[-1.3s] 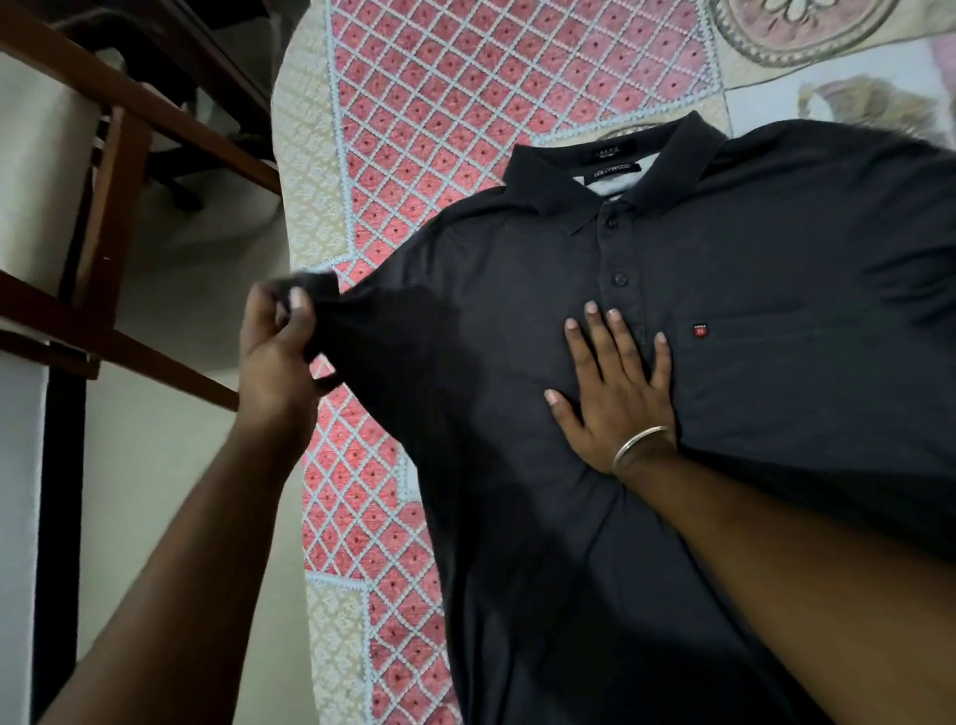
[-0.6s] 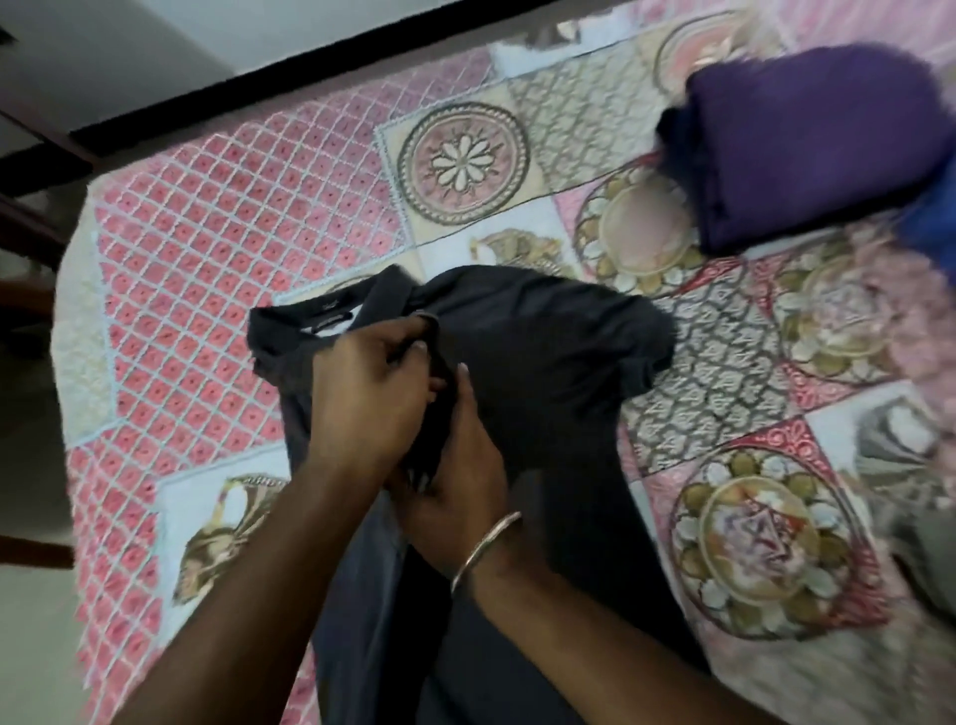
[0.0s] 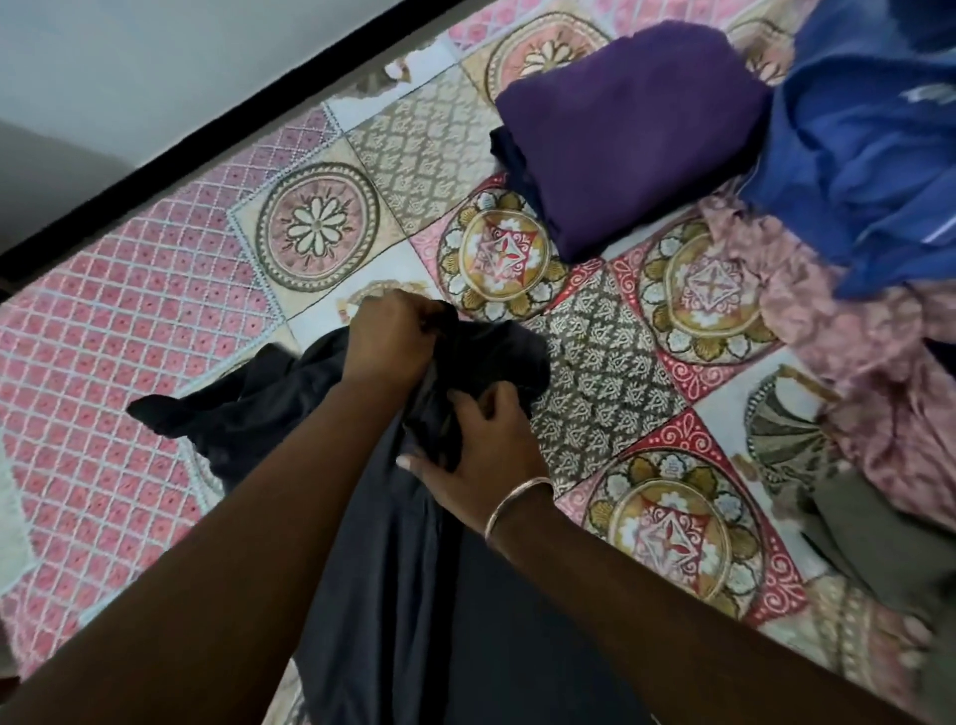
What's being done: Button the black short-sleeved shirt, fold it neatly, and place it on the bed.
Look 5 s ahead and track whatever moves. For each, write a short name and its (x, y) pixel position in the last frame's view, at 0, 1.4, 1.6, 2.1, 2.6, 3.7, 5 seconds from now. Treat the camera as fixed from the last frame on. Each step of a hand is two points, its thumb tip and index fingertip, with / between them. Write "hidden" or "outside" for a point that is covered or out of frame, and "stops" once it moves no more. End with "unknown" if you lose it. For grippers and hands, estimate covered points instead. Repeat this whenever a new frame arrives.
black short-sleeved polo shirt: (448, 598) (465, 570) (464, 570) (431, 569) (421, 557) (426, 561) (458, 619)
left hand: (427, 327)/(451, 309) (529, 324)/(514, 316) (503, 324)/(489, 307) (287, 403)/(256, 407) (265, 341)/(261, 351) (508, 496)/(490, 487) (525, 463)/(502, 461)
right hand: (404, 453)/(448, 398) (548, 427)/(548, 448) (543, 428)/(555, 441) (475, 339)/(488, 329) (480, 324)/(508, 330) (463, 601)/(461, 604) outside

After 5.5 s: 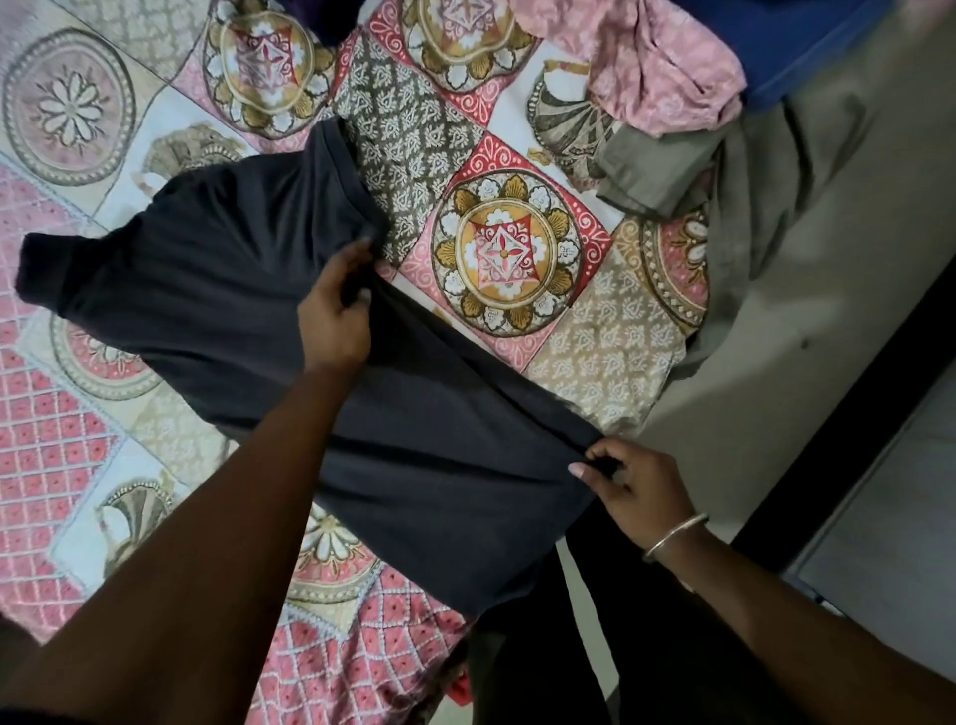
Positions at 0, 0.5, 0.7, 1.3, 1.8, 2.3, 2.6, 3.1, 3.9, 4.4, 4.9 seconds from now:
black short-sleeved polo shirt: (336, 374) (321, 371) (320, 364) (324, 384) (324, 379) (325, 369) (316, 368) (317, 367) (352, 380) (326, 380) (338, 372)
left hand: (366, 303)/(368, 249) (378, 328)/(341, 294) (368, 460)/(316, 477) (337, 524)/(352, 524) (341, 491)/(326, 533) (350, 489)/(345, 508) (347, 491)/(343, 507) (393, 560)/(404, 545) (525, 646)/(510, 616) (442, 638)/(442, 643) (303, 429)/(245, 414)
right hand: (571, 464)/(585, 460) (592, 429)/(616, 418) (541, 411)/(558, 393) (508, 387)/(525, 394) (469, 346)/(471, 341) (415, 307)/(441, 315) (448, 367)/(477, 357) (522, 402)/(529, 391) (624, 508)/(603, 482) (600, 449)/(598, 443) (373, 344)/(350, 291)

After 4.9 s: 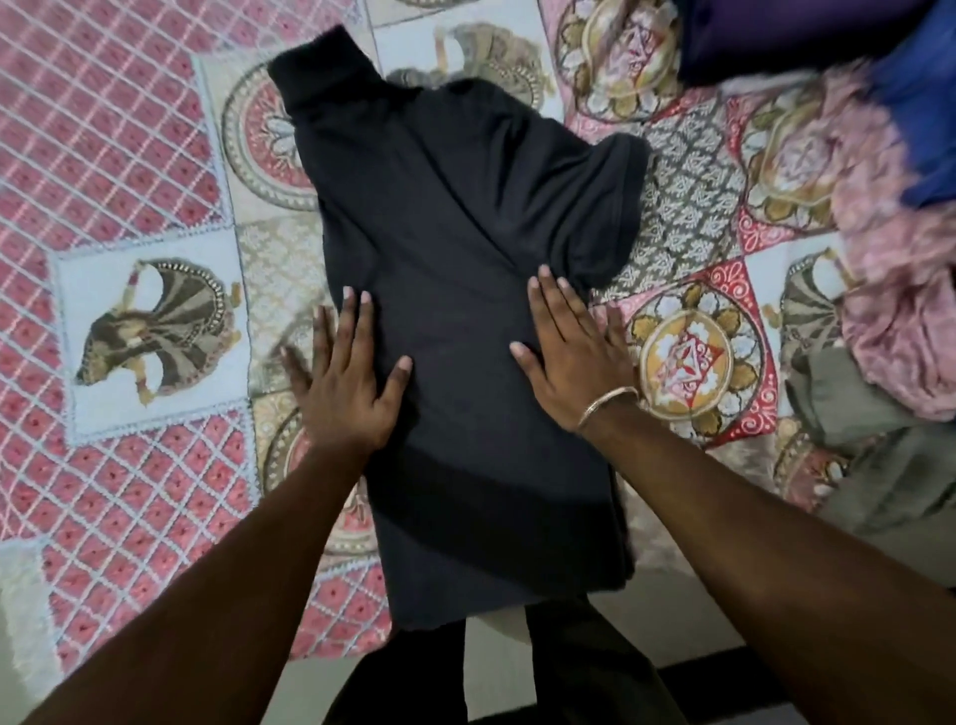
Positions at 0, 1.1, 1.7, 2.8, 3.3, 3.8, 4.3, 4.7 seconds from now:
black short-sleeved polo shirt: (471, 336) (472, 334) (473, 328) (455, 334) (454, 349) (472, 355) (470, 345) (441, 326)
left hand: (402, 357)/(360, 300) (404, 357)/(361, 305) (405, 357)/(363, 307) (409, 359)/(372, 299) (532, 361)/(553, 319) (545, 315)/(543, 317) (526, 331)/(511, 323) (529, 378)/(533, 373)
right hand: (521, 340)/(537, 281) (615, 169)/(656, 141) (618, 176)/(652, 179) (605, 473)/(622, 460) (619, 557)/(625, 552) (586, 623)/(593, 623) (576, 615)/(581, 616) (564, 596)/(592, 583)

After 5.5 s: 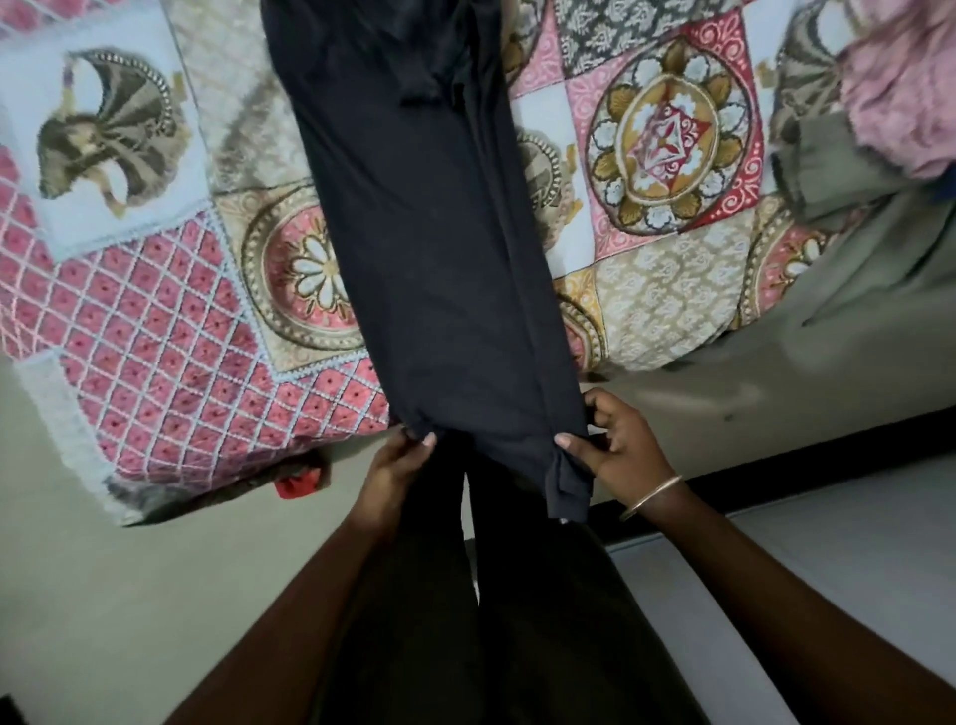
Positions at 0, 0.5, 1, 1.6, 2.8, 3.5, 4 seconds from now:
black short-sleeved polo shirt: (411, 164) (410, 172) (399, 165) (401, 149) (404, 78) (381, 8) (380, 15)
left hand: (437, 436)/(449, 426) (401, 496)/(424, 466) (378, 503)/(404, 478) (376, 304)/(392, 310) (348, 285)/(332, 267) (298, 59)/(302, 103) (318, 126)/(319, 169)
right hand: (557, 433)/(565, 411) (611, 460)/(559, 437) (560, 457)/(542, 450) (549, 294)/(537, 293) (537, 228)/(540, 218) (511, 57)/(514, 95) (523, 59)/(530, 88)

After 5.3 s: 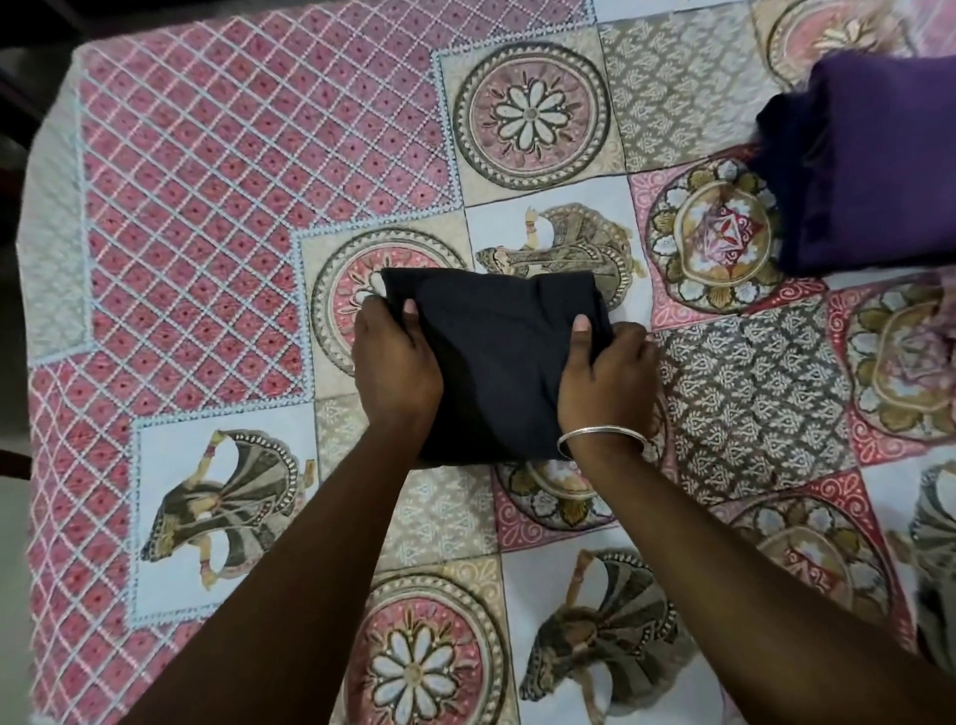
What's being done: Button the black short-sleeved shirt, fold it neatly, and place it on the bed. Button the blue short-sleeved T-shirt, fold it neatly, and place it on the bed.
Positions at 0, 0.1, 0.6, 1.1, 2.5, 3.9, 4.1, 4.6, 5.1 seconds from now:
black short-sleeved polo shirt: (496, 366) (497, 368) (519, 466) (520, 475) outside outside stops
left hand: (403, 300)/(394, 316) (424, 291)/(396, 287) (425, 380)/(431, 381) (432, 402)/(396, 394) (882, 316)/(839, 316) outside unknown
right hand: (586, 316)/(611, 339) (571, 317)/(607, 340) (633, 399)/(621, 424) (609, 423)/(626, 406) outside unknown

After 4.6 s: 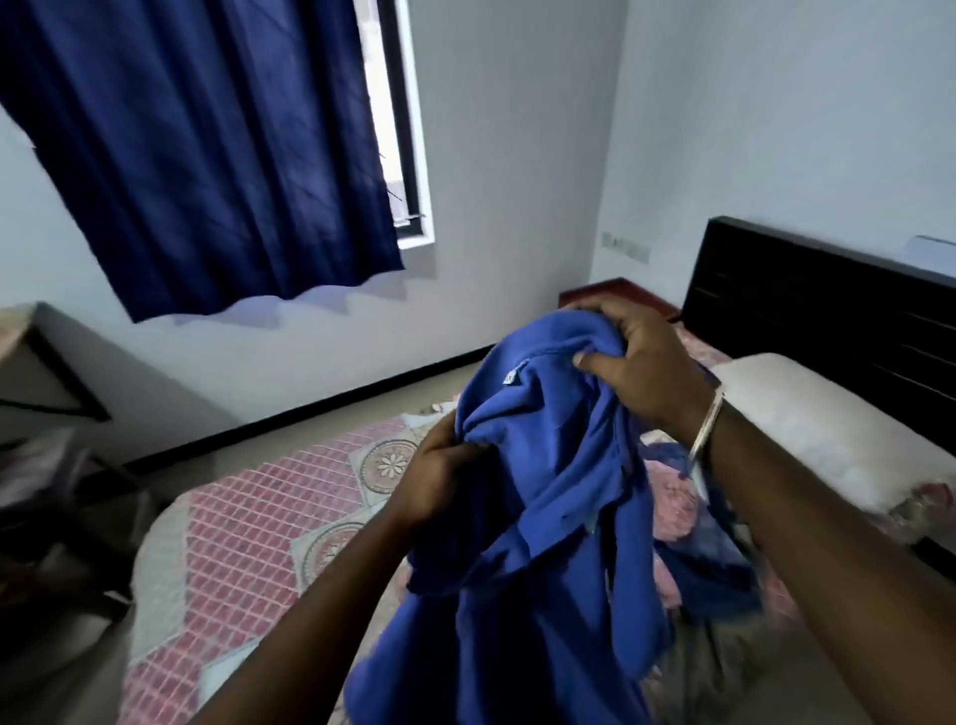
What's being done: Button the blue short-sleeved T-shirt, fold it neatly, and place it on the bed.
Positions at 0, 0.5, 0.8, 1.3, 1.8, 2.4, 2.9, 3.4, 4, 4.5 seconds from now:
blue NY polo T-shirt: (530, 538) (377, 597) (437, 554) (448, 584) (282, 714) outside outside outside (334, 651) (357, 687)
left hand: (483, 452)/(496, 424) (299, 452)/(330, 436) (280, 478)/(294, 449) (269, 502)/(280, 493) (103, 556)/(92, 546) outside outside (157, 721)/outside (215, 570)/(211, 578) (229, 585)/(220, 578)
right hand: (574, 358)/(559, 323) (464, 423)/(443, 440) (412, 345)/(440, 374) (410, 290)/(396, 320) (434, 465)/(373, 453) (360, 487)/(399, 487) (381, 534)/(358, 544) (405, 572)/(395, 571) (363, 492)/(379, 489) (336, 545)/(339, 544)

